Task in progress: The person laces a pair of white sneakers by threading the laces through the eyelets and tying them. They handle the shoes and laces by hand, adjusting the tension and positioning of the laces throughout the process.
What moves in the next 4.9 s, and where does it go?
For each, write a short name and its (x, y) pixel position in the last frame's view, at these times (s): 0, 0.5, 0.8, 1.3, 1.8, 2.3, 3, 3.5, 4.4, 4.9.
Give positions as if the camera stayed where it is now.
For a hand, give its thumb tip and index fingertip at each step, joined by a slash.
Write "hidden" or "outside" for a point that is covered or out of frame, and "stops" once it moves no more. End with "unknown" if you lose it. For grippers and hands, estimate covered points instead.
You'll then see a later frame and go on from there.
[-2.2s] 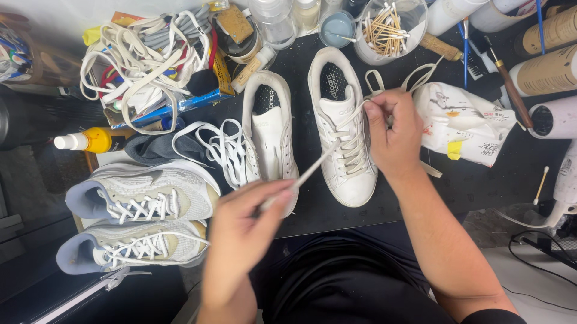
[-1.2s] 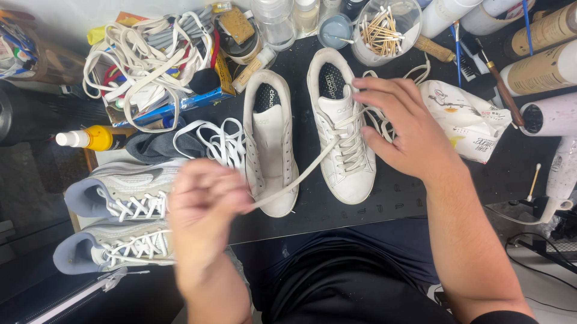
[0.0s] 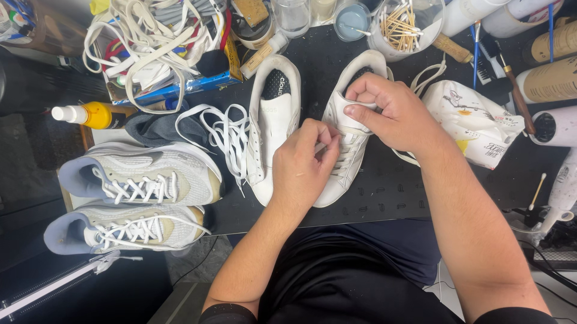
flat white shoelace: (344, 144) (348, 146) (351, 146) (346, 146) (342, 149) (340, 152) (345, 148) (348, 146) (364, 138) (361, 142)
left hand: (337, 138)/(323, 141) (339, 144)/(343, 137) (343, 144)/(344, 144) (333, 149)/(335, 150) (336, 149)/(337, 84) (343, 148)/(358, 108) (346, 138)/(352, 91) (357, 140)/(360, 95) (369, 125)/(367, 96) (369, 124)/(368, 96)
right hand: (347, 112)/(349, 104) (349, 115)/(353, 103) (351, 118)/(366, 110) (352, 145)/(349, 114) (360, 145)/(355, 118) (381, 108)/(400, 101) (352, 144)/(360, 128) (365, 139)/(368, 131) (415, 139)/(423, 134) (403, 130)/(412, 122)

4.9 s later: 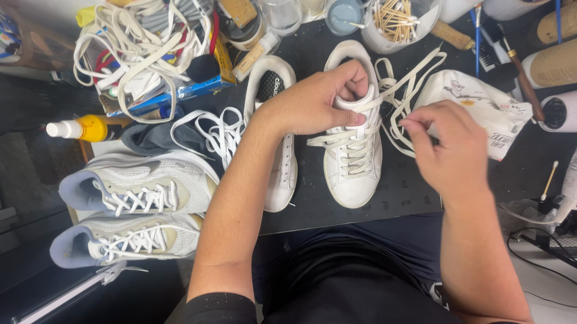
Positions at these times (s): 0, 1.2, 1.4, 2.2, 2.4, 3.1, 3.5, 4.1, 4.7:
flat white shoelace: (357, 140) (385, 128) (390, 126) (362, 132) (370, 135) (367, 136) (361, 137) (324, 117) (353, 140)
left hand: (364, 121)/(361, 92) (364, 121)/(363, 96) (365, 120)/(364, 94) (309, 99)/(315, 85) (362, 128)/(365, 116) (362, 131)/(366, 118) (335, 111)/(336, 106) (170, 79)/(166, 81) (359, 111)/(341, 106)
right hand: (399, 126)/(407, 117) (565, 110)/(555, 105) (555, 111)/(549, 104) (390, 129)/(391, 119) (388, 128)/(388, 122) (375, 127)/(383, 120) (384, 117)/(371, 109) (380, 114)/(370, 111) (337, 170)/(373, 98)

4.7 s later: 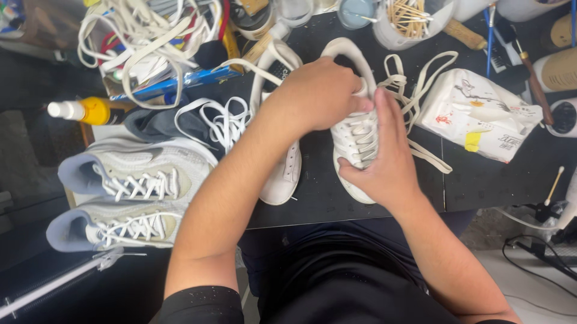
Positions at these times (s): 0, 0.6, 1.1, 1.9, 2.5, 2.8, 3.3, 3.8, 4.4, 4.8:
white leather sneaker: (354, 121) (352, 118) (353, 121) (356, 123) (446, 148) (437, 150) (371, 144) (359, 136) (359, 134) (353, 138)
flat white shoelace: (361, 133) (358, 132) (355, 137) (358, 129) (445, 140) (458, 156) (364, 154) (336, 128) (305, 124) (291, 126)
left hand: (368, 103)/(350, 98) (355, 111)/(350, 103) (335, 126)/(335, 105) (334, 98)/(329, 96) (390, 133)/(386, 124) (402, 146)/(394, 140) (366, 114)/(361, 106) (339, 106)/(335, 99) (215, 117)/(226, 112) (180, 135)/(182, 122)
right hand: (342, 163)/(384, 90) (342, 179)/(388, 100) (343, 181)/(387, 108) (342, 182)/(390, 111) (477, 191)/(545, 160) (482, 198)/(529, 166) (361, 198)/(383, 180) (336, 148)/(336, 137) (334, 157)/(335, 149) (339, 170)/(333, 159)

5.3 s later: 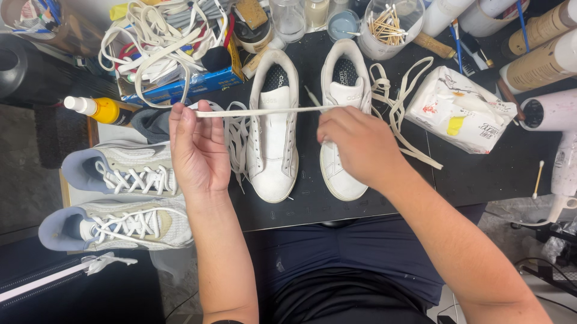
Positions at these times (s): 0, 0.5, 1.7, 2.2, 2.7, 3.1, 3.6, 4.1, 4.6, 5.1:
white leather sneaker: (345, 117) (349, 120) (350, 123) (357, 129) (358, 129) (360, 128) (365, 124) stops
flat white shoelace: (288, 111) (353, 118) (344, 136) (353, 135) (356, 129) (389, 97) (389, 99) (396, 105) (364, 123) (366, 116)
left hand: (186, 113)/(180, 107) (285, 126)/(289, 110) (331, 117)/(324, 100) (339, 111)/(344, 93) (337, 103)/(342, 98) (336, 104)/(341, 99) (347, 113)/(354, 100) (344, 112)/(351, 102) (335, 115)/(347, 99) (327, 114)/(321, 86)
right hand: (335, 138)/(327, 136) (438, 77)/(438, 82) (347, 117)/(344, 104) (349, 114)/(347, 101) (366, 105)/(367, 100) (530, 57)/(530, 59) (502, 60)/(499, 61) (552, 54)/(549, 57) (404, 108)/(407, 86) (406, 88)/(407, 78)

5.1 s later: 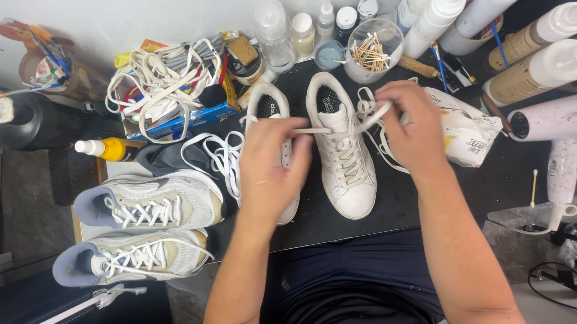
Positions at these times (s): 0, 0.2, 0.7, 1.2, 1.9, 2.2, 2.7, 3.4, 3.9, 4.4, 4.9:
white leather sneaker: (342, 145) (342, 145) (346, 140) (344, 140) (343, 139) (339, 139) (337, 133) (335, 134) (334, 137) (330, 135) (329, 135)
flat white shoelace: (343, 136) (370, 131) (375, 153) (362, 160) (356, 152) (352, 156) (318, 120) (309, 111) (334, 137) (332, 132) (329, 132)
left hand: (304, 137)/(295, 113) (362, 154)/(366, 120) (342, 175)/(344, 168) (342, 129)/(344, 121) (343, 127)/(344, 113) (336, 120)/(336, 114) (227, 99)/(229, 96) (206, 94)/(199, 81) (332, 118)/(328, 124) (330, 124)/(329, 116) (326, 138)/(330, 118)
right hand: (381, 107)/(380, 98) (416, 97)/(422, 96) (424, 100)/(420, 101) (365, 128)/(375, 121) (356, 122)/(362, 120) (354, 126)/(350, 112) (362, 124)/(357, 119) (345, 134)/(348, 111) (313, 158)/(341, 101) (318, 155)/(344, 102) (312, 160)/(349, 94)

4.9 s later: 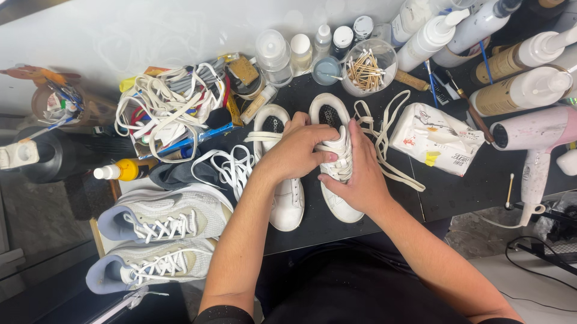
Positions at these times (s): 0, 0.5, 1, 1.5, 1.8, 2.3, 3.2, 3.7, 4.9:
white leather sneaker: (337, 158) (345, 159) (352, 169) (349, 169) (351, 169) (355, 177) (348, 173) (347, 174) (343, 162)
flat white shoelace: (338, 157) (342, 155) (344, 145) (337, 151) (342, 161) (352, 180) (349, 178) stops
left hand: (335, 163)/(338, 143) (314, 161)/(319, 152) (332, 114)/(331, 105) (316, 127)/(318, 117) (323, 144)/(325, 145) (340, 146)/(338, 141) (325, 162)/(339, 150) (323, 158)/(326, 155) (351, 208)/(312, 160)
right hand: (322, 180)/(356, 120) (346, 186)/(357, 128) (347, 147)/(349, 136) (344, 147)/(335, 136) (350, 168)/(345, 156) (345, 173)/(349, 159) (341, 171)/(344, 155) (342, 173)/(344, 160) (346, 149)/(354, 138)

